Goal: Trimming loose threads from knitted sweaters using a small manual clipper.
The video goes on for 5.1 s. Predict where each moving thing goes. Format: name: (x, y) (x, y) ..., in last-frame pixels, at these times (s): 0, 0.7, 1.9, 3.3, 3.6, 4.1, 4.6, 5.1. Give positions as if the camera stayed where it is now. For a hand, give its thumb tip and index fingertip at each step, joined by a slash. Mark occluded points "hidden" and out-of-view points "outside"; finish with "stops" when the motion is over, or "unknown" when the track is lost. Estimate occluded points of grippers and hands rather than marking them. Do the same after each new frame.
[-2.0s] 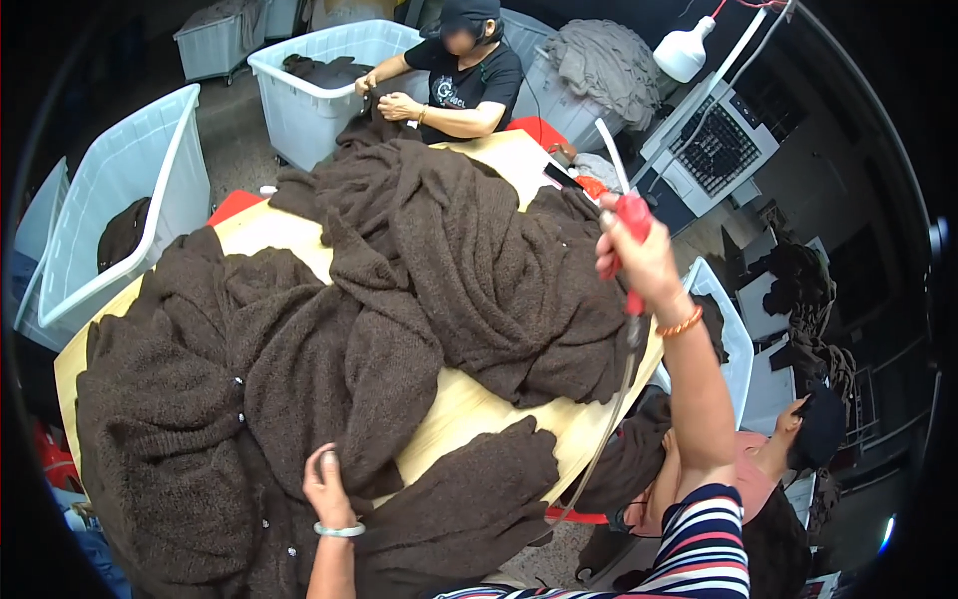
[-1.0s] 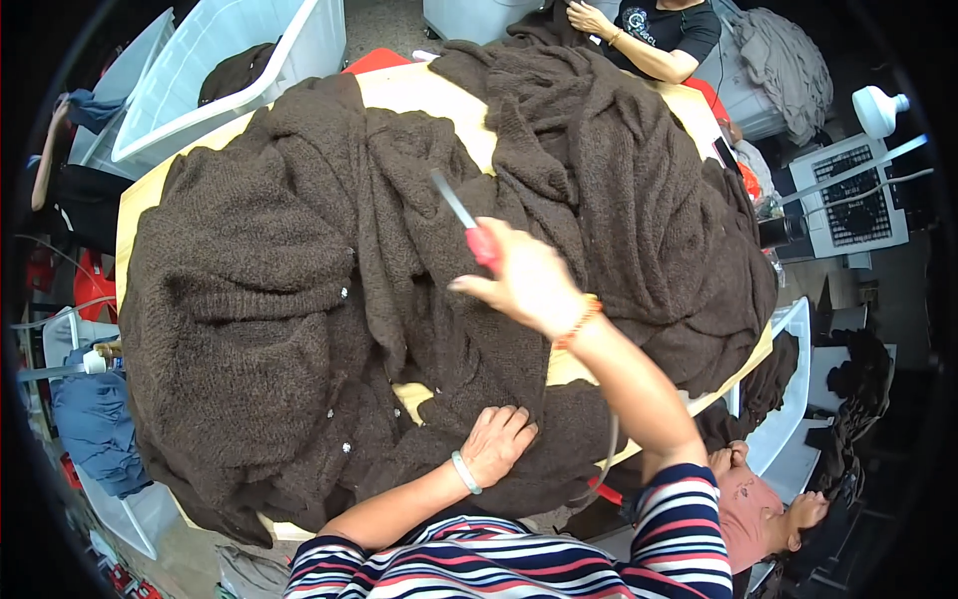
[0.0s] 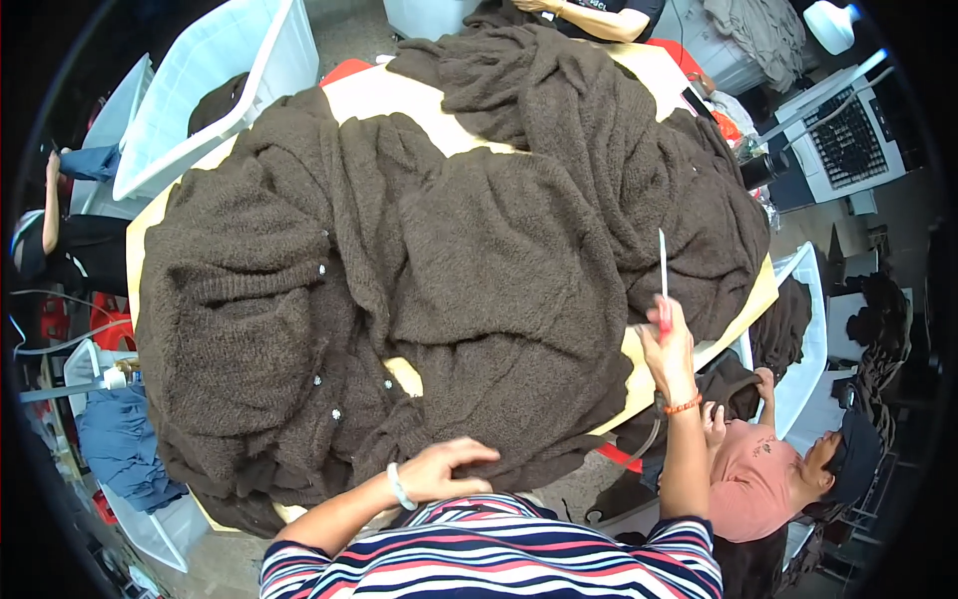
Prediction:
red-handled corded tool with long metal blade: (663, 302) (514, 195) (657, 407) (565, 497) (539, 512) (539, 520) (509, 533) (510, 527)
dark brown knitted cardigan: (501, 270) (489, 275) (539, 326) (535, 339) (523, 337) stops
left hand: (486, 488)/(497, 455) (439, 370)/(409, 344) (457, 370)/(449, 334) (529, 424)/(518, 416) (506, 415)/(499, 414) (470, 452)/(468, 438) (477, 429)/(478, 421) (468, 442)/(472, 436)
right hand: (640, 330)/(657, 300) (507, 231)/(505, 198) (640, 424)/(646, 394) (555, 514)/(569, 490) (538, 530)/(545, 509) (538, 535)/(545, 514) (514, 548)/(514, 529) (518, 543)/(520, 523)

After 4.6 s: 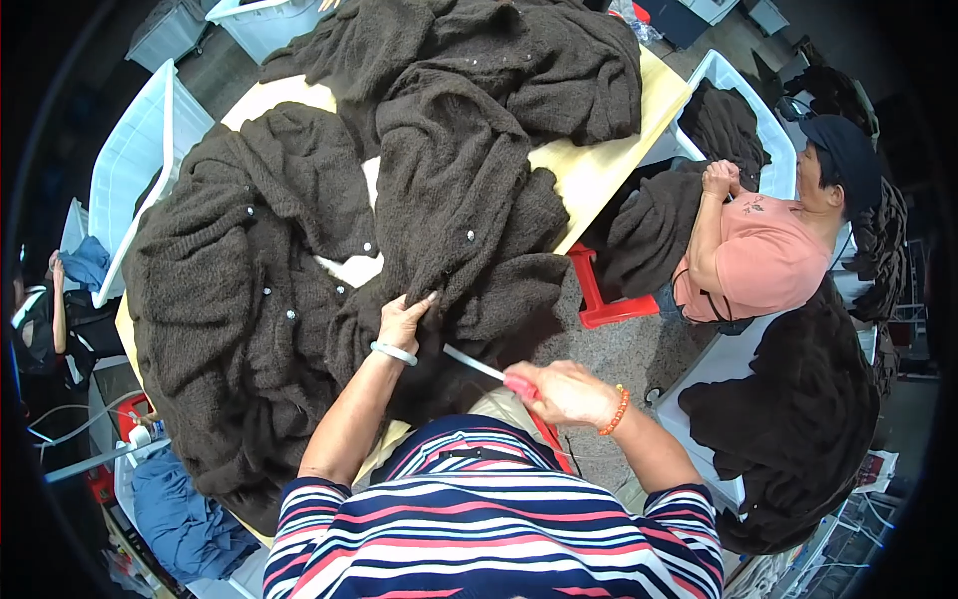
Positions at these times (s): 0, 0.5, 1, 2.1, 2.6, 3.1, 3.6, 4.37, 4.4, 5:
red-handled corded tool with long metal blade: (507, 380) (507, 375) (521, 348) (384, 203) (487, 213) (443, 198) (444, 199) (450, 180) (448, 180) (425, 206)
dark brown knitted cardigan: (446, 202) (443, 203) (449, 195) (410, 212) (441, 238) (431, 186) stops
left hand: (433, 295)/(434, 290) (434, 315)/(438, 311) (441, 311)/(433, 300) (424, 418)/(451, 351) (411, 390)/(399, 343) (385, 231)/(369, 239) (367, 208)/(354, 187) (350, 193)/(355, 191) (345, 196)/(353, 190) (365, 201)/(366, 204)
right hand: (521, 395)/(513, 376) (524, 390)/(517, 369) (533, 367)/(522, 339) (402, 222)/(385, 198) (495, 230)/(490, 213) (452, 206)/(441, 184) (456, 203)/(445, 192) (458, 189)/(448, 175) (458, 190)/(448, 175) (439, 207)/(441, 204)

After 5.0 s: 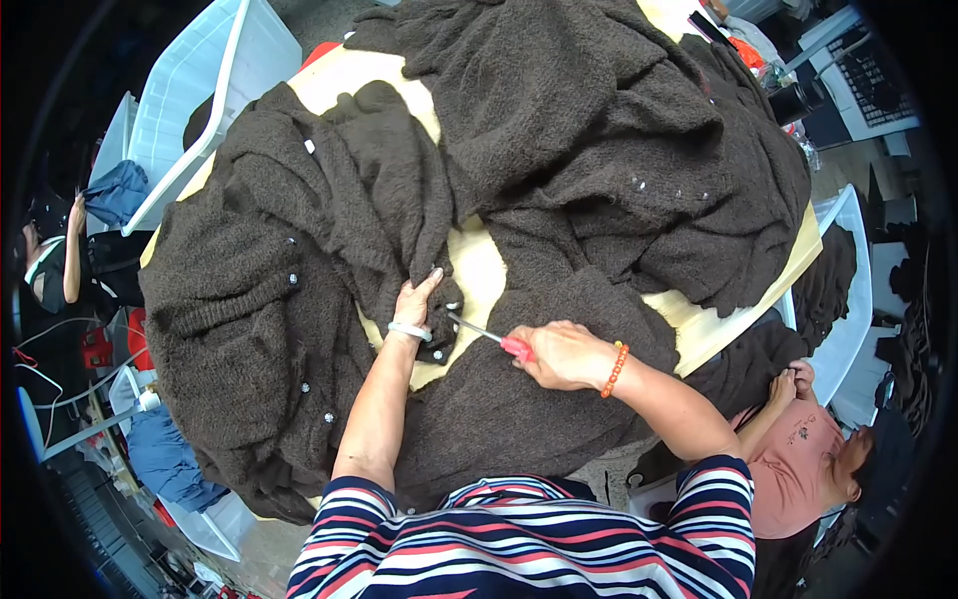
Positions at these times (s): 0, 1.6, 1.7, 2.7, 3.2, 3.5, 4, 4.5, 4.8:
red-handled corded tool with long metal blade: (504, 343) (509, 399) (509, 398) (373, 198) (409, 258) (440, 238) (525, 390) (375, 234) (681, 186)
dark brown knitted cardigan: (385, 202) (393, 206) (392, 205) (369, 229) (364, 291) (366, 308) (378, 310) (420, 352) (445, 403)
left hand: (438, 268)/(438, 265) (440, 320)/(439, 310) (440, 318)/(438, 308) (402, 314)/(376, 311) (439, 485)/(430, 477) (430, 467)/(428, 443) (372, 449)/(360, 417) (467, 500)/(492, 487) (390, 538)/(407, 529)
right hand: (520, 357)/(524, 344) (530, 405)/(525, 386) (530, 408)/(523, 389) (369, 240)/(390, 197) (420, 293)/(426, 253) (462, 286)/(449, 244) (542, 421)/(516, 384) (390, 257)/(392, 230) (630, 240)/(629, 189)

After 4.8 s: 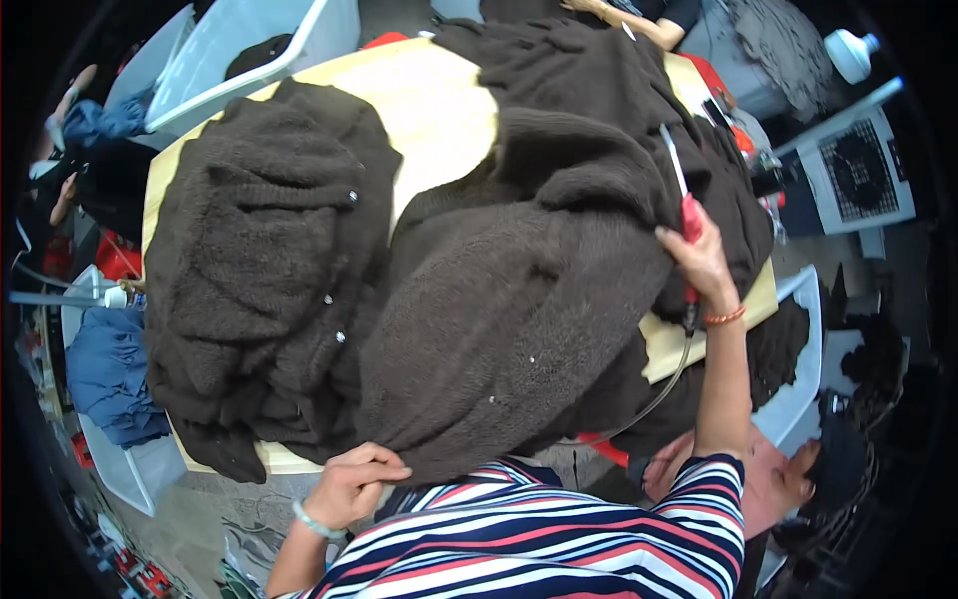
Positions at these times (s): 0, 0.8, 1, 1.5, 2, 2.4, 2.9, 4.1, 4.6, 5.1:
red-handled corded tool with long metal blade: (687, 201) (562, 466) (552, 470) (563, 474) (554, 478) (536, 499) (511, 507) (568, 357) (601, 376) (641, 375)
dark brown knitted cardigan: (509, 307) (544, 340) (537, 336) (526, 345) (526, 354) (509, 355) (505, 360) (540, 326) (576, 346) (576, 346)
dark brown knitted cardigan with red thread mark: (591, 90) (591, 90) (591, 90) (591, 90) (591, 90) (591, 90) (591, 90) (591, 90) (612, 127) (583, 198)
left hand: (379, 480)/(404, 469) (536, 370)/(532, 366) (524, 365)/(521, 358) (509, 391)/(511, 383) (499, 400)/(491, 399) (465, 424)/(472, 413) (450, 422)/(460, 403) (461, 295)/(454, 252) (607, 199)/(623, 178) (482, 417)/(490, 414)
right hand: (648, 230)/(652, 199) (556, 480)/(568, 462) (548, 484)/(556, 471) (553, 492)/(569, 467) (546, 499)/(554, 479) (535, 515)/(542, 495) (513, 524)/(518, 504) (570, 377)/(576, 364) (596, 390)/(601, 369) (633, 392)/(642, 364)

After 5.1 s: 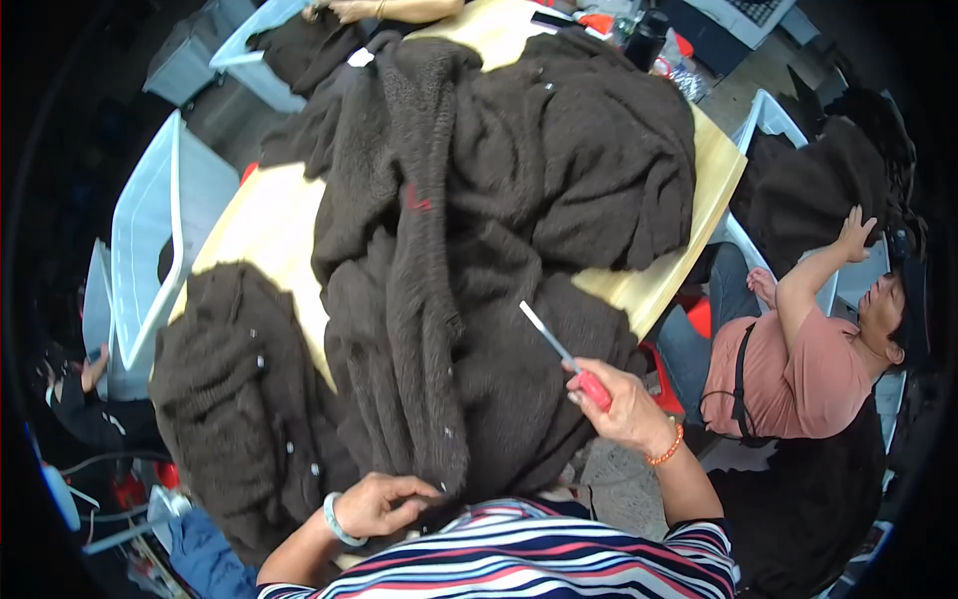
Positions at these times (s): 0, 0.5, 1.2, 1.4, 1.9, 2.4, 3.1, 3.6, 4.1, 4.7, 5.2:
red-handled corded tool with long metal blade: (581, 374) (536, 465) (485, 451) (493, 469) (505, 479) (503, 486) (500, 454) (505, 454) (501, 485) (480, 503) (511, 501)
dark brown knitted cardigan with red thread mark: (412, 240) (378, 255) (394, 249) (388, 255) (391, 262) (388, 249) (397, 258) (398, 262) (389, 269) (384, 262) (381, 275)
left hand: (422, 499)/(435, 489) (444, 391)/(379, 352) (418, 378)/(421, 372) (422, 402)/(425, 384) (443, 417)/(437, 401) (376, 365)/(398, 354) (413, 387)/(435, 364) (423, 392)/(416, 360) (432, 416)/(432, 411) (419, 430)/(408, 428) (420, 446)/(403, 439)
right hand: (581, 396)/(574, 363) (537, 483)/(532, 451) (489, 480)/(494, 457) (497, 491)/(500, 469) (506, 505)/(511, 482) (508, 505)/(507, 482) (505, 474)/(508, 449) (511, 477)/(511, 456) (510, 503)/(513, 479) (501, 521)/(499, 504) (517, 520)/(515, 498)

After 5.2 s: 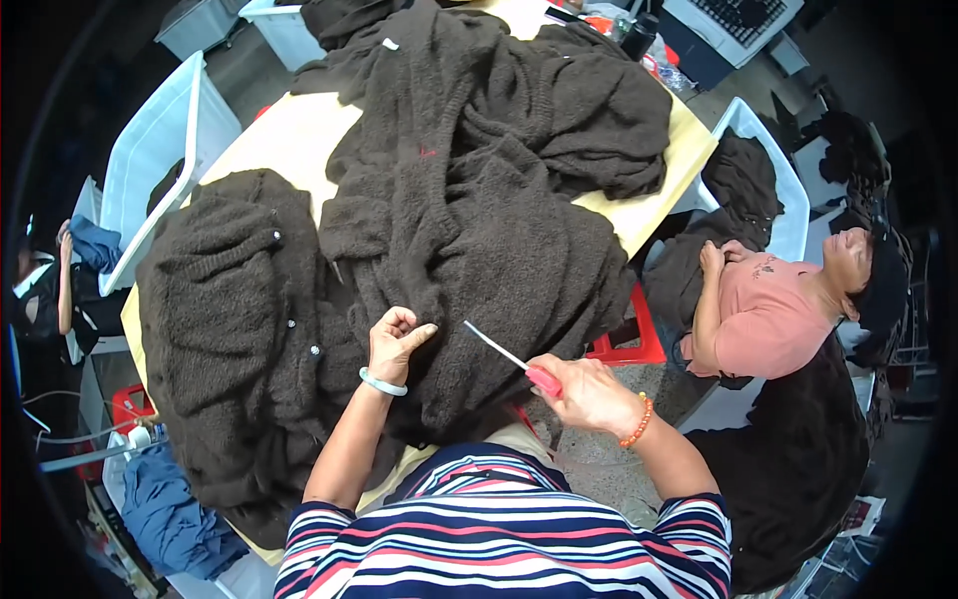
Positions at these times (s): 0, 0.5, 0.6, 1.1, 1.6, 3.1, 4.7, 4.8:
red-handled corded tool with long metal blade: (531, 371) (523, 369) (528, 367) (525, 383) (516, 395) (508, 385) (458, 227) (448, 242)
dark brown knitted cardigan with red thread mark: (425, 156) (427, 159) (427, 159) (427, 158) (426, 158) (428, 159) (405, 270) (406, 286)
left hand: (433, 328)/(415, 321) (423, 329)/(427, 306) (436, 336)/(434, 309) (460, 352)/(446, 341) (437, 349)/(433, 356) (424, 355)/(419, 349) (272, 457)/(263, 439) (345, 440)/(304, 411)
right hand: (537, 394)/(535, 369) (534, 390)/(527, 362) (537, 387)/(531, 361) (540, 397)/(530, 373) (536, 410)/(527, 390) (534, 399)/(520, 378) (461, 262)/(461, 218) (455, 280)/(450, 236)

